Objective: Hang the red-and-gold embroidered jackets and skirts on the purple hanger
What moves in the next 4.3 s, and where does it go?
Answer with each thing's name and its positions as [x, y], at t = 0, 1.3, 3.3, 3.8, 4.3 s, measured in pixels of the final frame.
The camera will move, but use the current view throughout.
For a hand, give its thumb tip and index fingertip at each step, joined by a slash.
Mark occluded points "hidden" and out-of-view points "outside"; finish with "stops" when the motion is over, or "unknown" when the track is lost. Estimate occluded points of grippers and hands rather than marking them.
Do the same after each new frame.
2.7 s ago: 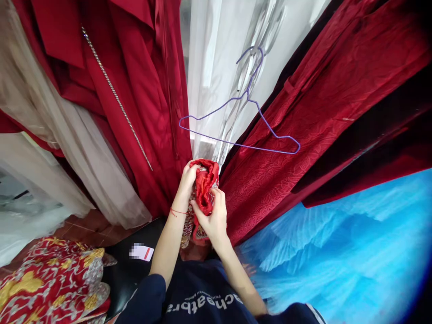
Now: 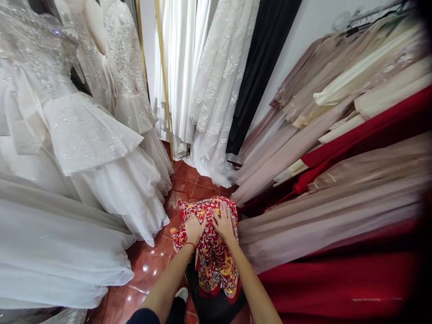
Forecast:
red-and-gold embroidered skirt: [211, 238] [206, 235] hidden hidden outside
left hand: [204, 216]/[195, 217] [197, 211]/[193, 214] unknown

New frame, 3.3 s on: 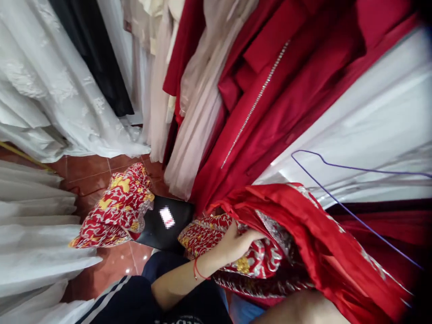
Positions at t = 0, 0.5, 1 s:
red-and-gold embroidered skirt: [270, 245] [293, 253] [264, 232]
left hand: [262, 227]/[261, 229] [281, 219]/[273, 223] unknown

